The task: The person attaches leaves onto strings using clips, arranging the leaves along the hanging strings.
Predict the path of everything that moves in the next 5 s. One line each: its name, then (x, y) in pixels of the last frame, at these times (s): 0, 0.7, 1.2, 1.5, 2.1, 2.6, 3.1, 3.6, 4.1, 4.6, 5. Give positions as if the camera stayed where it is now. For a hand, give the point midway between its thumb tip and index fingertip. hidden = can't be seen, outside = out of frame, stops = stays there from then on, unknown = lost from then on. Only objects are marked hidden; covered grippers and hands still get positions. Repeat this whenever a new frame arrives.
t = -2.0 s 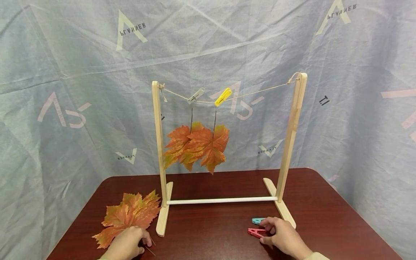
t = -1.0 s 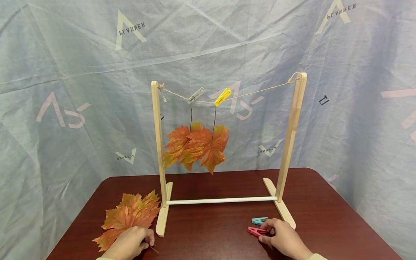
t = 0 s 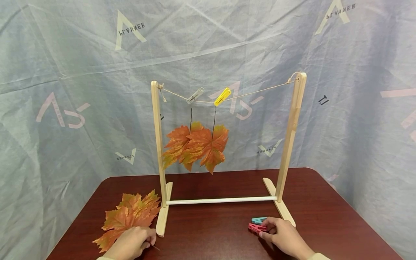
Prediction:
orange maple leaf: (120, 225) (119, 220) (112, 230) (120, 230) (159, 246) (177, 245) (192, 234) (204, 225) (215, 213) (226, 199) (231, 187)
red clothespin: (257, 228) (256, 227) (254, 220) (254, 216) (254, 209) (255, 205) (252, 200) (252, 192) (253, 180) (259, 169) (262, 142)
left hand: (159, 244) (163, 238) (172, 233) (179, 233) (198, 227) (213, 220) (223, 203) (231, 193) (236, 182) (243, 167) (247, 150)
right hand: (266, 230) (265, 229) (263, 222) (263, 217) (264, 208) (263, 201) (263, 195) (261, 186) (263, 176) (269, 166) (274, 140)

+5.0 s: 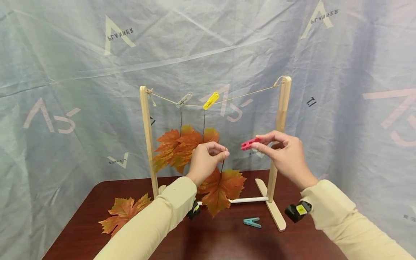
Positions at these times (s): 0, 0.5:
orange maple leaf: (221, 188) (230, 168)
red clothespin: (250, 144) (247, 111)
left hand: (236, 152) (243, 130)
right hand: (261, 142) (260, 109)

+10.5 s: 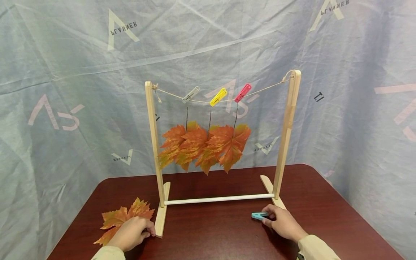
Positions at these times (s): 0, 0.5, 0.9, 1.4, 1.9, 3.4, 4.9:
orange maple leaf: (125, 219) (119, 224) (115, 229) (137, 241) (148, 237) (202, 217) (249, 166)
light blue clothespin: (260, 216) (258, 212) (258, 208) (256, 202) (256, 193) (257, 169) (277, 106)
left hand: (160, 234) (163, 234) (168, 231) (176, 223) (186, 213) (221, 180) (264, 132)
right hand: (269, 216) (268, 212) (267, 208) (266, 201) (265, 192) (267, 167) (288, 107)

